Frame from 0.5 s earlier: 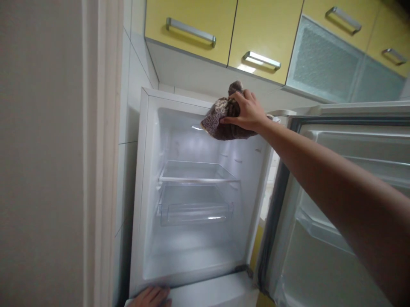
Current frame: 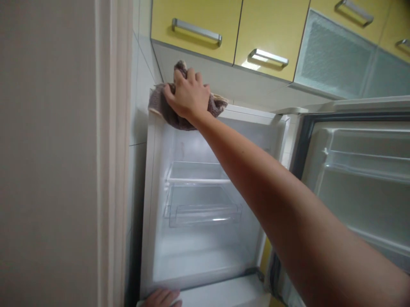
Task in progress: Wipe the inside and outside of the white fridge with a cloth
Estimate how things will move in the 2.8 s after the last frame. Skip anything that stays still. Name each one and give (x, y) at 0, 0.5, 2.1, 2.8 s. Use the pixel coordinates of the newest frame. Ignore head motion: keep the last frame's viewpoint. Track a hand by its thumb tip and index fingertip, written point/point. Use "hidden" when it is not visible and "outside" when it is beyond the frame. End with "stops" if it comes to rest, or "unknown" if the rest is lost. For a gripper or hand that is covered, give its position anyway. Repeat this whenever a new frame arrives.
brown cloth with cream trim: (183, 106) (234, 110) (167, 279) (269, 275)
right hand: (165, 84)/(177, 82) (228, 96)/(233, 94) outside/(147, 303) (243, 275)/(239, 274)

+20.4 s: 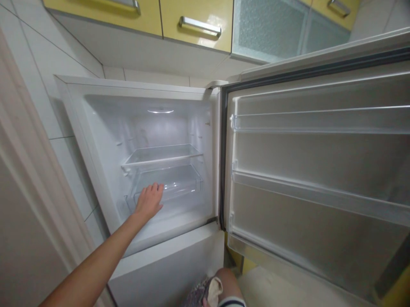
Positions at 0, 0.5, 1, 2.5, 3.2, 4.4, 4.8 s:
brown cloth with cream trim: (205, 293) (199, 297) (202, 299) (171, 174) (163, 191) (145, 182) (163, 187)
clear plastic fridge drawer: (167, 189) (169, 252) (171, 240) (165, 212) stops
left hand: (159, 203)/(162, 190) (145, 293)/(159, 241) (154, 269)/(164, 237) (158, 263)/(167, 246) (151, 272)/(165, 245) (152, 272)/(164, 248) (149, 274)/(164, 249)
right hand: (214, 277)/(220, 283) (206, 289)/(212, 282) (212, 304)/(217, 287) (164, 168)/(168, 167) (156, 190)/(157, 185) (137, 180)/(142, 178) (156, 185)/(158, 182)

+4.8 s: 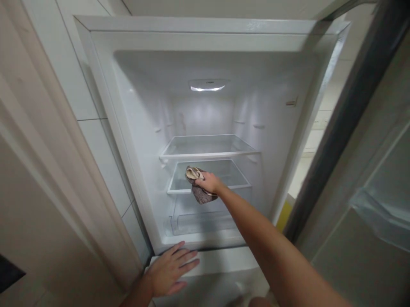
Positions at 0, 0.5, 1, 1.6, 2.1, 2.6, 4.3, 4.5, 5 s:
brown cloth with cream trim: (201, 184) (220, 169) (178, 174) (211, 179) (216, 164) (179, 172) (186, 182) (205, 181) (222, 169)
left hand: (182, 282)/(200, 261) (186, 288)/(199, 262) (185, 290)/(198, 263) (182, 281)/(199, 261) (187, 290)/(199, 263) (186, 288)/(199, 262) (184, 284)/(199, 261) (183, 281)/(199, 262) (183, 289)/(200, 261)
right hand: (194, 181)/(196, 178) (214, 164)/(220, 162) (170, 172)/(176, 168) (204, 176)/(206, 171) (211, 159)/(215, 157) (171, 171)/(176, 166) (180, 181)/(186, 177) (199, 179)/(202, 174) (216, 164)/(221, 164)

